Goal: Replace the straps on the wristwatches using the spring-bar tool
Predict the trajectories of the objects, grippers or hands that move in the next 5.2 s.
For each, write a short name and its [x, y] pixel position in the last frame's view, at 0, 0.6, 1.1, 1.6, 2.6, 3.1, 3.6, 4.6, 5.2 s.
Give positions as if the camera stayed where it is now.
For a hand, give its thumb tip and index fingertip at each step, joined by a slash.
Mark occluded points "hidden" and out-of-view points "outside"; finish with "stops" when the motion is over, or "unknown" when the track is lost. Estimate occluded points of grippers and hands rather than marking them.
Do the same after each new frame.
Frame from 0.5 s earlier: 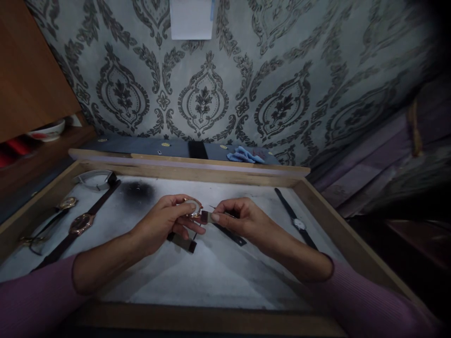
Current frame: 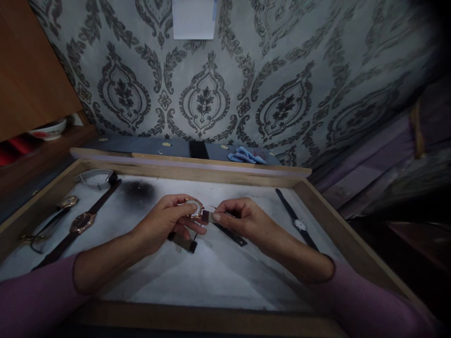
rose-gold watch case: [194, 209] [195, 210] [193, 220] [192, 222] [190, 219] [191, 224] stops
long brown leather strap: [209, 217] [211, 216] [210, 220] [212, 224] [211, 225] [211, 225] [211, 225] [211, 232] [210, 230]
thin metal spring-bar tool: [214, 207] [215, 208] [214, 211] [214, 216] [213, 214] [215, 216] [213, 215] [213, 221] [212, 218]
left hand: [202, 205]/[202, 210] [203, 208]/[202, 211] [205, 214]/[203, 222] [208, 219]/[202, 228] [209, 219]/[201, 227] [203, 209]/[206, 223] [209, 214]/[199, 227] [211, 231]/[198, 236] [209, 226]/[198, 234]
right hand: [207, 217]/[216, 224] [208, 218]/[215, 223] [207, 221]/[217, 227] [209, 222]/[219, 229] [208, 223]/[217, 229] [209, 223]/[219, 229] [208, 224]/[215, 228] [208, 230]/[217, 237] [208, 226]/[211, 232]

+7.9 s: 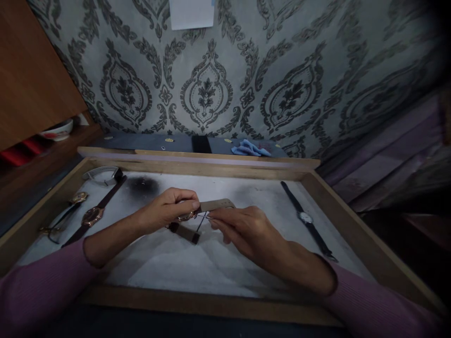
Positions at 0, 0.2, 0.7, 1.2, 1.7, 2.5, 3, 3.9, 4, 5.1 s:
right hand: [214, 219]/[207, 224] [211, 219]/[208, 226] [213, 219]/[209, 229] [213, 220]/[208, 228] [213, 220]/[209, 228] [215, 219]/[212, 231] [218, 219]/[212, 230] [222, 222]/[214, 232] [225, 223]/[217, 236] [219, 221]/[216, 230]

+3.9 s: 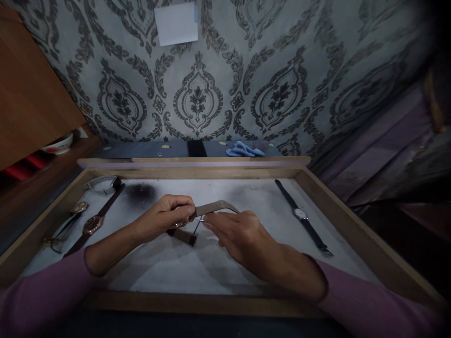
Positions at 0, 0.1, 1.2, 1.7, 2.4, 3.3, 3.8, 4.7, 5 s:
rose-gold watch case: [183, 220] [183, 220] [181, 215] [183, 215] [183, 204] [179, 184] [184, 208] stops
long brown leather strap: [214, 207] [214, 206] [210, 202] [207, 209] [207, 205] [173, 223] [143, 220] hidden hidden
thin metal spring-bar tool: [200, 220] [200, 220] [202, 218] [211, 197] [212, 195] [207, 209] [205, 206] [207, 209] [209, 210]
left hand: [197, 207]/[189, 221] [196, 207]/[189, 221] [194, 203]/[186, 216] [196, 200]/[192, 215] [194, 211]/[190, 203] [185, 186]/[183, 187] [188, 211]/[182, 214] [171, 235]/[175, 235] [170, 235]/[174, 233]
right hand: [213, 222]/[207, 232] [217, 223]/[210, 236] [211, 221]/[209, 231] [212, 200]/[219, 211] [214, 199]/[220, 209] [203, 212]/[207, 215] [208, 210]/[209, 216] [211, 210]/[210, 216] [214, 212]/[216, 221]

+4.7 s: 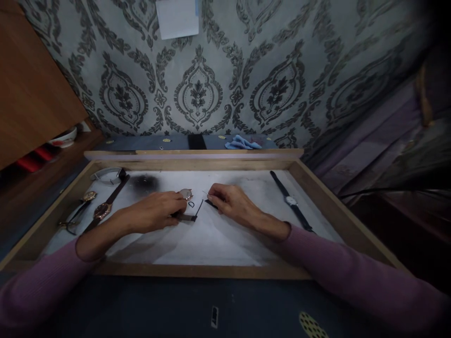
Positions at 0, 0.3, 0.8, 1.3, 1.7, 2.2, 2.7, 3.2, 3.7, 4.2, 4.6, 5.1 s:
short brown buckle strap: [185, 217] [185, 217] [187, 209] [191, 204] [194, 197] [204, 196] [206, 193] [208, 191] [207, 190] [206, 192] [205, 194] [204, 198]
black strap piece: [211, 204] [217, 204] [226, 205] [222, 191] [220, 179] stops
left hand: [175, 218]/[179, 218] [174, 218]/[178, 216] [177, 215]/[180, 212] [184, 213]/[184, 208] [190, 207]/[186, 204] [202, 203]/[196, 202] [186, 200]/[182, 194] [188, 202]/[186, 193] [194, 199]/[191, 196] [194, 198]/[187, 199] [194, 198]/[189, 202] [196, 198]/[188, 204]
right hand: [210, 197]/[210, 202] [213, 199]/[215, 206] [231, 200]/[230, 204] [230, 199]/[224, 196] [217, 191]/[206, 187] [199, 196]/[198, 206] [202, 197]/[201, 201] [206, 196]/[203, 199] [206, 191]/[202, 198] [206, 192]/[207, 201] [204, 196]/[207, 205] [204, 198]/[203, 206]

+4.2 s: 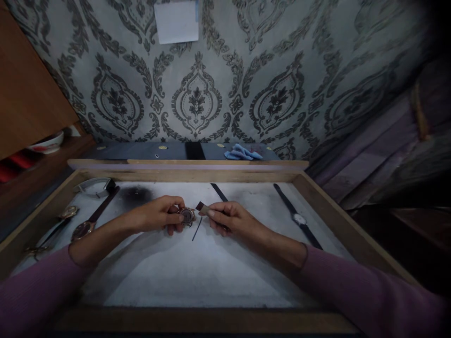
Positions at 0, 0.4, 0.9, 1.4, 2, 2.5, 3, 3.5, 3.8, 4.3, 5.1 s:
rose-gold watch case: [187, 216] [186, 214] [186, 216] [186, 215] [180, 221] [183, 225] [184, 223] [185, 223] [184, 223] [184, 224] [183, 231]
short brown buckle strap: [204, 210] [204, 213] [203, 218] [202, 219] [202, 220] [201, 223] [200, 226] [200, 226] [200, 226] [200, 231] [199, 234]
left hand: [191, 219]/[182, 218] [191, 218]/[185, 222] [193, 220]/[184, 224] [191, 222]/[185, 223] [184, 229]/[178, 232] [183, 232]/[177, 232] [188, 229]/[186, 231] [189, 230]/[189, 230] [188, 231]/[187, 232] [192, 227]/[182, 235] [192, 234]/[183, 237]
right hand: [205, 211]/[206, 222] [203, 215]/[205, 226] [202, 219]/[201, 228] [202, 220]/[201, 229] [202, 222]/[201, 231] [200, 224]/[201, 234] [200, 228]/[210, 241] [200, 227]/[212, 241] [200, 228]/[213, 242] [200, 232]/[206, 244] [199, 235]/[204, 246]

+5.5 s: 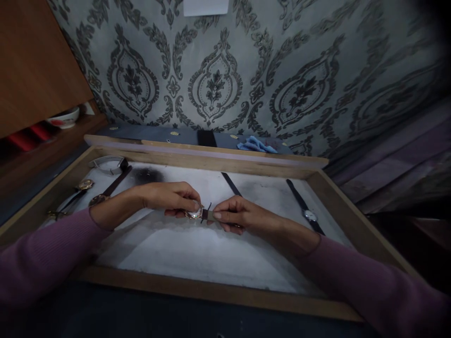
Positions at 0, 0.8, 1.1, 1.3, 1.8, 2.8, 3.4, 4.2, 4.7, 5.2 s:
rose-gold watch case: [194, 211] [196, 213] [195, 213] [195, 213] [194, 214] [197, 202] [197, 198] stops
short brown buckle strap: [210, 216] [211, 216] [211, 216] [211, 216] [211, 215] [217, 202] stops
left hand: [203, 214]/[194, 218] [205, 213]/[194, 218] [205, 213]/[193, 218] [206, 213]/[195, 219] [205, 216]/[196, 219] [206, 214]/[204, 212] [206, 211]/[204, 205] [198, 206]/[199, 208] stops
right hand: [211, 217]/[220, 230] [211, 217]/[222, 231] [211, 217]/[220, 229] [212, 216]/[218, 229] [211, 217]/[219, 229] [217, 202]/[208, 198] [220, 199]/[210, 192] [223, 202]/[209, 196] stops

